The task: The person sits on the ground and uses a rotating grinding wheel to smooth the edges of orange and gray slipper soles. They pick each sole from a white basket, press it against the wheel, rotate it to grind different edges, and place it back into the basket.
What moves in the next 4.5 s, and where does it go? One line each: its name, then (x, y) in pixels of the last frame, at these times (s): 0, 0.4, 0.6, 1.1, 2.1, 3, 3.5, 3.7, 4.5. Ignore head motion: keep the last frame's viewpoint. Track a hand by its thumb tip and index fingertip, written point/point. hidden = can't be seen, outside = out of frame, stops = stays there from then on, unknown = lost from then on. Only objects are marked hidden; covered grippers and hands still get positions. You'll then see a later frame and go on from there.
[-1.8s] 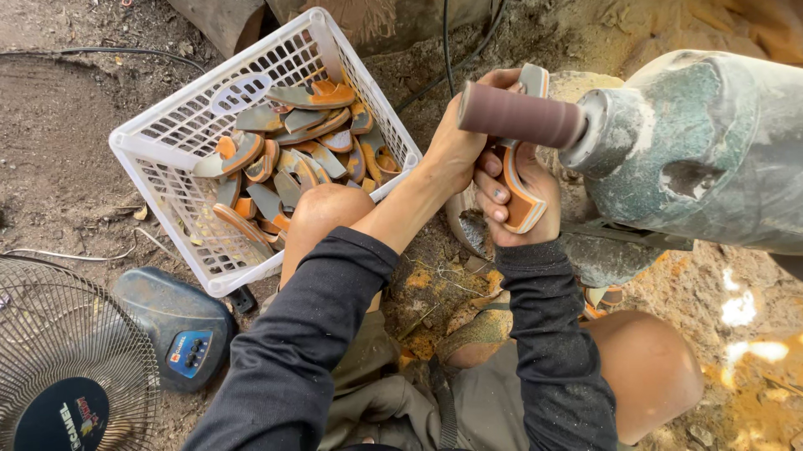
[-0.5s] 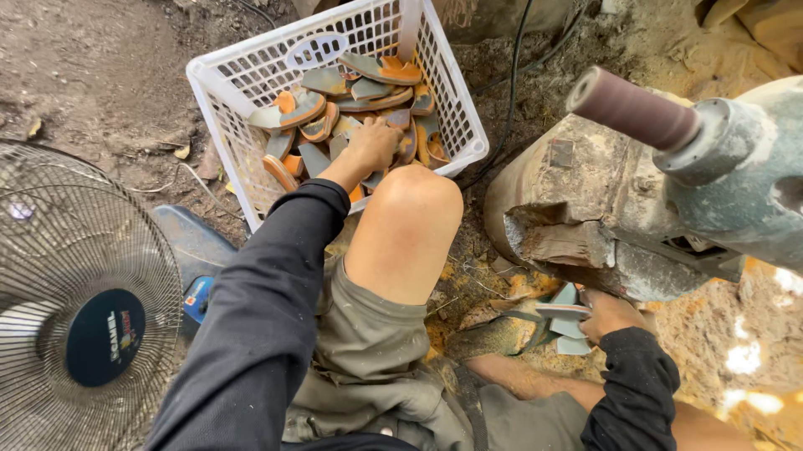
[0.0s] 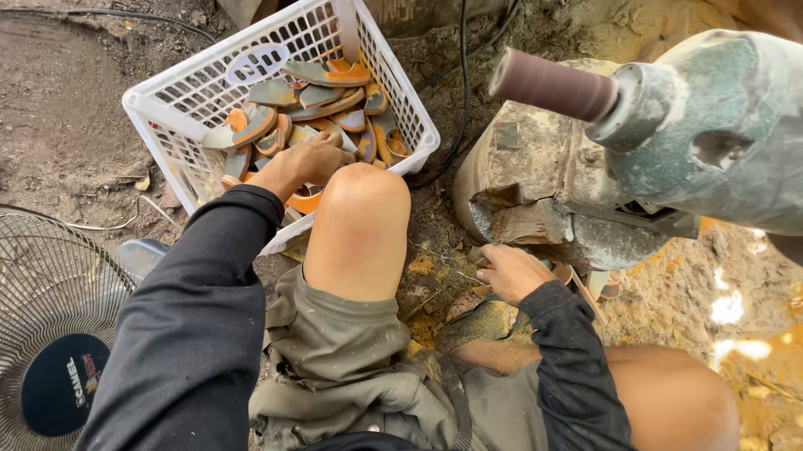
curved orange and gray piece: hidden hidden hidden (463, 165) (489, 155) (487, 151) (497, 110) (500, 100) (518, 85)
left hand: (345, 186)/(353, 171) (338, 180)/(351, 163) (334, 133)/(342, 118) (476, 96)/(473, 104) (489, 117)/(509, 116) (488, 100)/(503, 118) (490, 65)/(500, 78) (495, 52)/(504, 62) (508, 43)/(516, 46)
right hand: (480, 274)/(487, 255) (469, 277)/(475, 256) (475, 283)/(478, 259) (472, 197)/(499, 167) (461, 175)/(470, 169) (458, 184)/(459, 177) (466, 149)/(466, 141) (473, 137)/(467, 139) (489, 128)/(483, 137)

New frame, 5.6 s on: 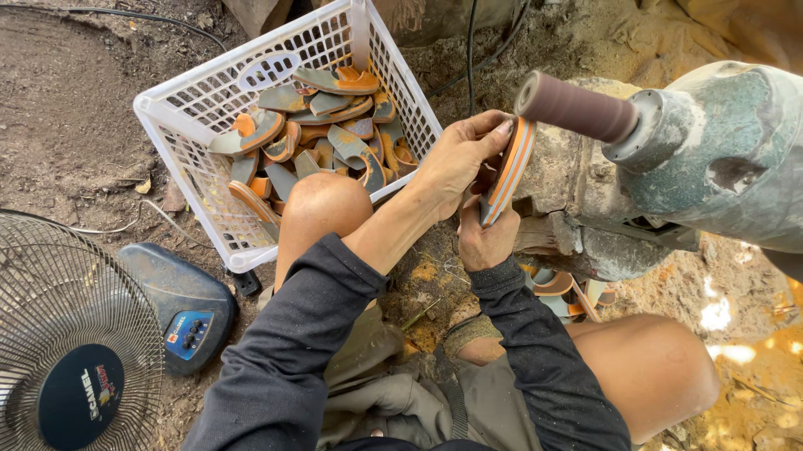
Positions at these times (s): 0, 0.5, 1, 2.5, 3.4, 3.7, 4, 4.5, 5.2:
curved orange and gray piece: (507, 173) (497, 174) (491, 169) (512, 102) (491, 174) (484, 182) (476, 169) (487, 151) (501, 112)
left hand: (509, 125)/(524, 132) (511, 136)/(524, 137) (500, 124)/(514, 126) (508, 42)/(519, 54) (500, 121)/(513, 126) (507, 140)/(517, 133) (497, 125)/(509, 119) (493, 87)/(504, 104) (494, 47)/(509, 59)
right hand: (471, 197)/(470, 199) (435, 192)/(445, 167) (431, 190)/(439, 169) (486, 139)/(477, 146) (438, 196)/(435, 188) (419, 195)/(423, 170) (408, 183)/(399, 177) (434, 176)/(426, 171) (461, 145)/(452, 145)

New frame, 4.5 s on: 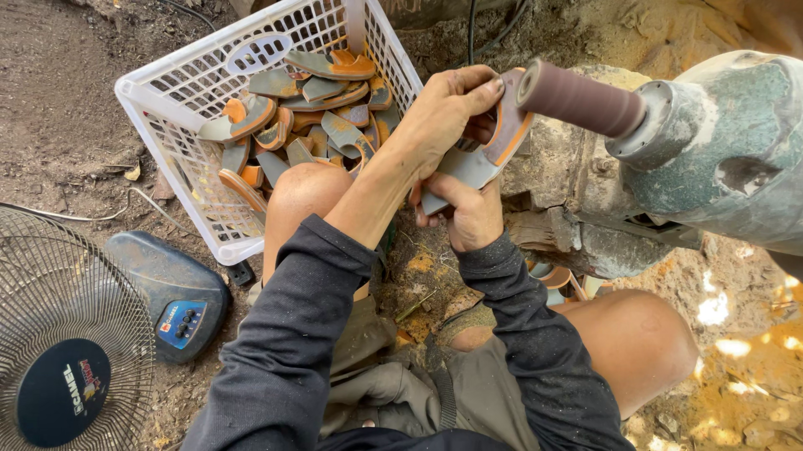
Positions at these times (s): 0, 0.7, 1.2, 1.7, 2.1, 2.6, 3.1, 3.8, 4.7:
curved orange and gray piece: (492, 150) (508, 109) (511, 109) (492, 159) (500, 176) (527, 182) (520, 181) (517, 158) (530, 88)
left hand: (501, 82)/(512, 100) (502, 38)/(518, 50) (509, 41)/(525, 54) (510, 96)/(520, 111) (496, 134)/(514, 124) (509, 137)/(539, 120) (509, 134)/(534, 122) (518, 87)/(528, 91) (529, 21)/(537, 20)
right hand: (435, 176)/(427, 170) (464, 143)/(455, 142) (469, 143)/(460, 144) (435, 181)/(429, 176) (450, 215)/(458, 191) (545, 201)/(533, 197) (536, 201)/(520, 198) (540, 168)/(506, 188) (539, 119)/(520, 132)

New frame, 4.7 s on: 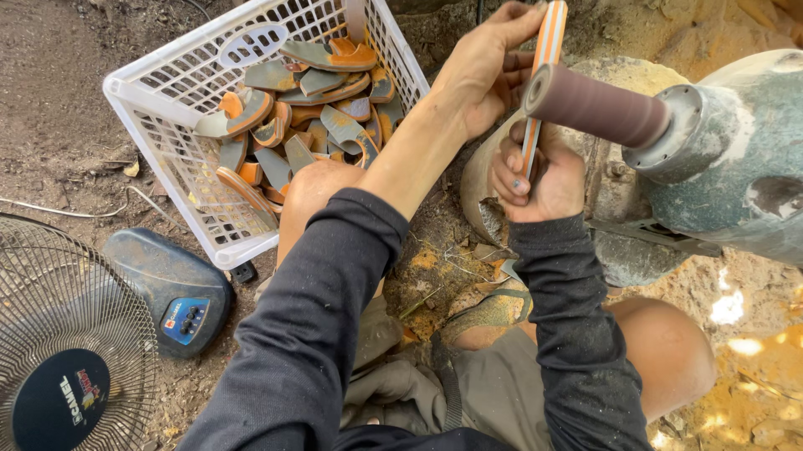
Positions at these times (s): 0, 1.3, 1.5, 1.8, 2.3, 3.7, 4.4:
curved orange and gray piece: (537, 85) (530, 181) (529, 178) (531, 171) (537, 128) (499, 194) (520, 197)
left hand: (536, 12)/(545, 10) (505, 139)/(531, 119) (507, 131)/(532, 114) (514, 103)/(535, 98) (530, 33)/(547, 30) (482, 144)/(518, 142) (516, 141)/(523, 134)
right hand: (546, 119)/(525, 134) (553, 197)/(545, 200) (556, 193)/(547, 198) (557, 182)/(537, 198) (563, 129)/(529, 141) (521, 212)/(513, 210) (539, 171)/(513, 166)

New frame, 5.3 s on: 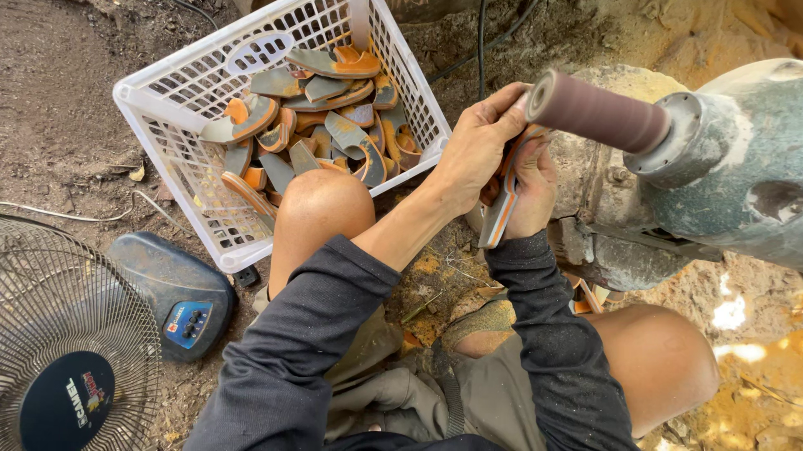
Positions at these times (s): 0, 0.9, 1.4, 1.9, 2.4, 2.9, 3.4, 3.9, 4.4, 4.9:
curved orange and gray piece: (507, 188) (506, 208) (501, 134) (538, 71) (558, 60) (565, 59) (526, 123) (535, 124) (538, 104) (538, 104)
left hand: (526, 104)/(543, 90) (519, 151)/(540, 134) (494, 82)/(510, 82) (511, 97)/(527, 84) (530, 77)/(545, 64) (534, 70)/(549, 57) (510, 112)/(525, 117) (515, 101)/(535, 102) (522, 73)/(539, 79) (522, 72)/(539, 76)
right hand: (541, 141)/(512, 138) (534, 194)/(502, 188) (468, 190)/(475, 181) (490, 142)/(488, 149) (502, 116)/(500, 113) (507, 115)/(504, 111) (496, 169)/(494, 179) (533, 168)/(533, 166) (519, 149)/(526, 142) (522, 148)/(527, 137)

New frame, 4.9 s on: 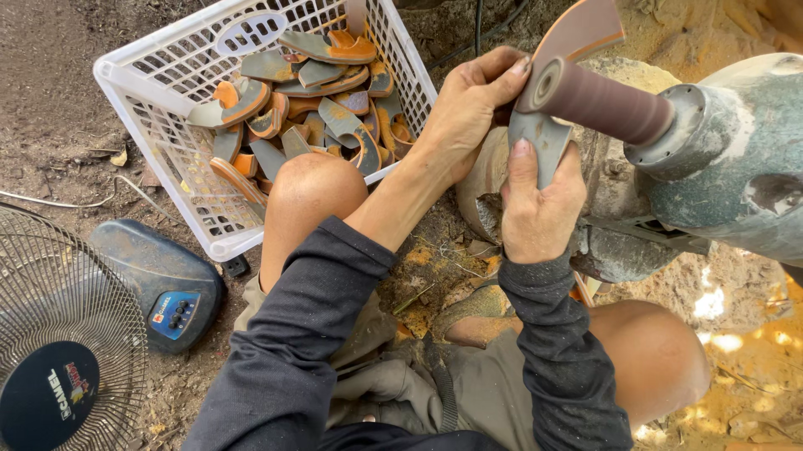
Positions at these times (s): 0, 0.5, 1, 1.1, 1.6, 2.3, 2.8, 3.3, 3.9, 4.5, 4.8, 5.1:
curved orange and gray piece: (540, 100) (518, 144) (517, 162) (523, 149) (537, 135) (536, 144) (547, 112) (536, 126) (517, 183) (547, 130) (560, 120) (540, 152)
left hand: (524, 68)/(541, 72) (482, 107)/(496, 113) (489, 114)/(513, 116) (497, 105)/(521, 108) (514, 86)/(534, 91) (515, 96)/(536, 103) (546, 46)/(558, 55) (522, 67)/(534, 76) (484, 136)/(492, 145) (526, 90)/(544, 85) (540, 62)/(556, 53) (519, 113)/(531, 119)
right hand: (522, 144)/(527, 133) (518, 197)/(518, 185) (533, 204)/(527, 205) (538, 195)/(533, 194) (544, 178)/(541, 185) (545, 189)/(540, 189) (530, 151)/(535, 133) (530, 170)/(531, 158) (537, 222)/(528, 212) (543, 168)/(554, 171) (535, 157)/(554, 145) (538, 193)/(550, 198)

